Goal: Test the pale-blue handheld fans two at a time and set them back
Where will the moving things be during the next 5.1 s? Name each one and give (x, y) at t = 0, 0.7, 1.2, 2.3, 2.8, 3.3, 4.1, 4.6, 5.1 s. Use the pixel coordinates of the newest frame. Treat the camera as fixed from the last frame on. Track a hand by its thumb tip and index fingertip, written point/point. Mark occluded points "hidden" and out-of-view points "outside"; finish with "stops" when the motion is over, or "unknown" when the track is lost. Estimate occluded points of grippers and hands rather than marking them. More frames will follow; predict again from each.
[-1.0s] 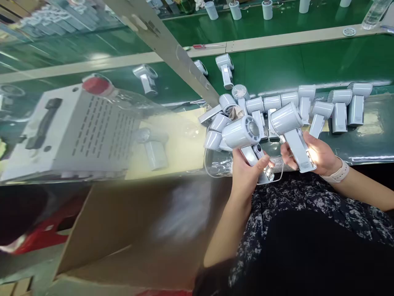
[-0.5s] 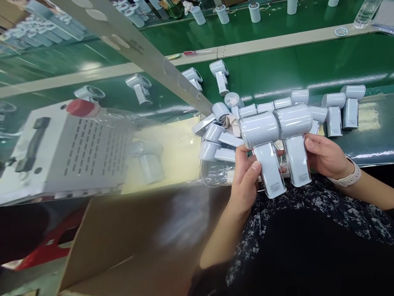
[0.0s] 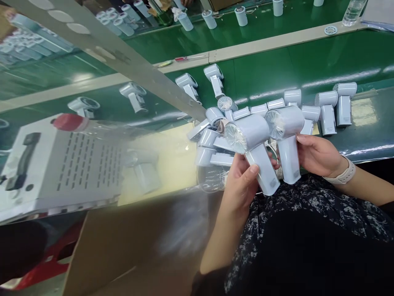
pale-blue handheld fan: (254, 148) (249, 147) (257, 148) (259, 169) (261, 172) (265, 177) hidden hidden hidden
pale-blue handheld fan: (287, 138) (289, 131) (286, 136) (290, 160) (372, 164) (362, 129) (353, 98) hidden hidden
pale-blue handheld fan: (215, 79) (215, 79) (215, 79) (215, 79) (215, 79) (215, 79) (215, 79) (215, 79) (207, 97)
pale-blue handheld fan: (187, 86) (187, 86) (187, 86) (187, 86) (187, 86) (187, 86) (187, 86) (187, 86) (180, 112)
left hand: (261, 164)/(258, 150) (253, 155)/(249, 143) (252, 159)/(252, 151) (258, 165)/(256, 160) unknown
right hand: (292, 137)/(283, 145) (293, 128)/(281, 126) (285, 129)/(275, 125) (283, 175)/(276, 156) (332, 115)/(323, 134) unknown

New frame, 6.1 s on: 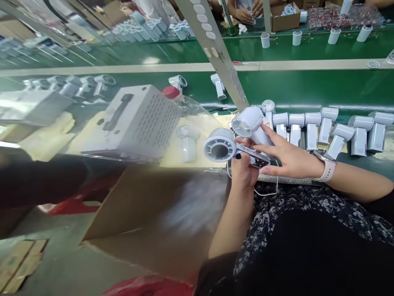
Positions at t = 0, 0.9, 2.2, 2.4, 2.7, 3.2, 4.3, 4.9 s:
pale-blue handheld fan: (252, 127) (237, 131) (253, 131) (259, 130) (277, 122) (327, 122) (319, 141) (323, 142)
pale-blue handheld fan: (231, 149) (221, 150) (234, 152) (244, 154) (267, 143) (282, 131) (284, 144) (269, 153)
white charging cable: (275, 191) (288, 187) (288, 186) (291, 189) (300, 183) stops
left hand: (245, 155)/(247, 146) (214, 162)/(240, 152) (204, 165)/(252, 157) (212, 170)/(258, 157) (267, 162)/(271, 148) (285, 152)/(278, 139) (287, 162)/(283, 142) (275, 166)/(272, 149)
right hand: (255, 173)/(247, 145) (275, 163)/(269, 165) (277, 164)/(282, 178) (281, 160)/(285, 174) (302, 143)/(295, 142) (311, 143)/(303, 137) (311, 157)/(301, 150) (310, 149)/(301, 152)

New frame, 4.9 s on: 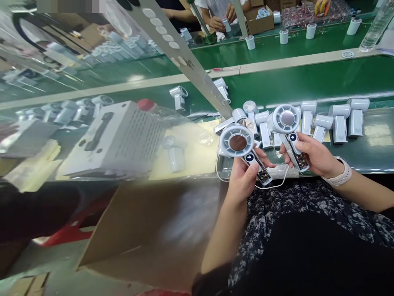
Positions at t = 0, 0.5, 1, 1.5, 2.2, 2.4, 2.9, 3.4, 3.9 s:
pale-blue handheld fan: (291, 133) (293, 131) (292, 133) (299, 138) (299, 139) (300, 137) (302, 133) (303, 137) (311, 143)
pale-blue handheld fan: (244, 151) (254, 144) (250, 145) (272, 144) (262, 144) (260, 142) (269, 139) (277, 139) (278, 153)
left hand: (259, 164)/(257, 148) (265, 156)/(258, 148) (270, 160)/(257, 150) (267, 153)/(265, 145) (278, 157)/(275, 145) (263, 148)/(272, 142) (272, 149)/(267, 140) (276, 153)/(266, 144) (284, 155)/(273, 142)
right hand: (293, 143)/(287, 148) (294, 148)/(288, 149) (294, 146)/(287, 145) (305, 138)/(292, 146) (302, 134)/(291, 142) (302, 131)/(294, 138) (310, 128)/(299, 122) (303, 131)/(293, 129) (297, 154)/(302, 132)

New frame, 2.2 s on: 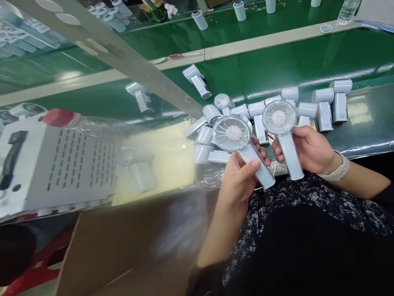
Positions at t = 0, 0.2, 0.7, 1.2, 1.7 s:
pale-blue handheld fan: (283, 133) (284, 131) (286, 126) (288, 129) (296, 138)
pale-blue handheld fan: (241, 146) (238, 145) (250, 138) (259, 137) (262, 152)
left hand: (261, 160)/(258, 143) (243, 152)/(254, 142) (255, 150)/(248, 138) (259, 154)/(248, 143) (269, 154)/(256, 141)
right hand: (285, 127)/(276, 138) (285, 125)/(278, 133) (294, 121)/(281, 114) (286, 124)/(276, 121) (283, 152)/(286, 126)

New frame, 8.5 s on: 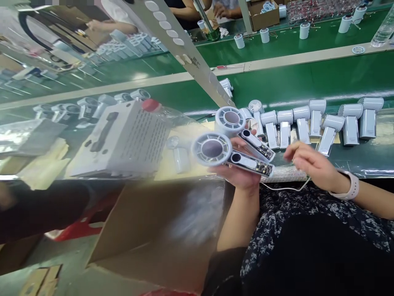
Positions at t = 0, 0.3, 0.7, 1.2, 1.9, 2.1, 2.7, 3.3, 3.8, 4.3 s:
pale-blue handheld fan: (240, 130) (279, 122) (300, 130) (301, 131) (300, 134) (298, 137) (299, 135) (309, 141) (307, 145) (311, 140)
pale-blue handheld fan: (226, 155) (275, 154) (257, 141) (261, 140) (260, 142) (260, 143) (262, 143) (277, 148) (274, 147) (277, 144)
left hand: (211, 166)/(248, 151) (278, 168)/(270, 146) (279, 162)/(270, 143) (280, 162)/(274, 141) (274, 156)/(271, 146) (274, 156)/(269, 142) (278, 151)/(266, 148) (275, 162)/(271, 151) (280, 152)/(283, 150) (282, 157)/(278, 143)
right hand: (291, 158)/(289, 167) (291, 159)/(276, 139) (304, 153)/(289, 138) (303, 151)/(290, 139) (302, 148)/(297, 146) (300, 149)/(295, 146) (304, 141)/(296, 143) (320, 140)/(308, 152) (309, 138)/(295, 144) (315, 136)/(302, 133)

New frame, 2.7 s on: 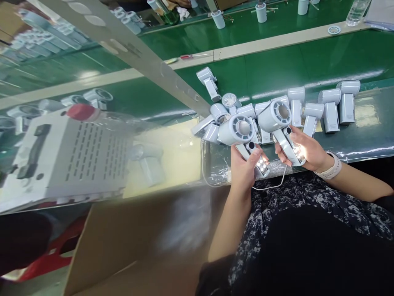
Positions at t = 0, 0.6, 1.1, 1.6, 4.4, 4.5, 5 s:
pale-blue handheld fan: (281, 128) (290, 134) (289, 137) (293, 132) (338, 118) (329, 120) (317, 113)
pale-blue handheld fan: (243, 141) (257, 146) (254, 144) (258, 141) hidden (187, 155) (298, 113)
left hand: (260, 147)/(248, 145) (254, 161)/(252, 149) (261, 150)/(266, 146) (264, 154)/(259, 139) unknown
right hand: (286, 134)/(279, 136) (300, 133)/(291, 146) (291, 130)/(278, 138) (297, 128)/(283, 125) (341, 164)/(322, 101) (324, 150)/(311, 88) (304, 134)/(319, 90)

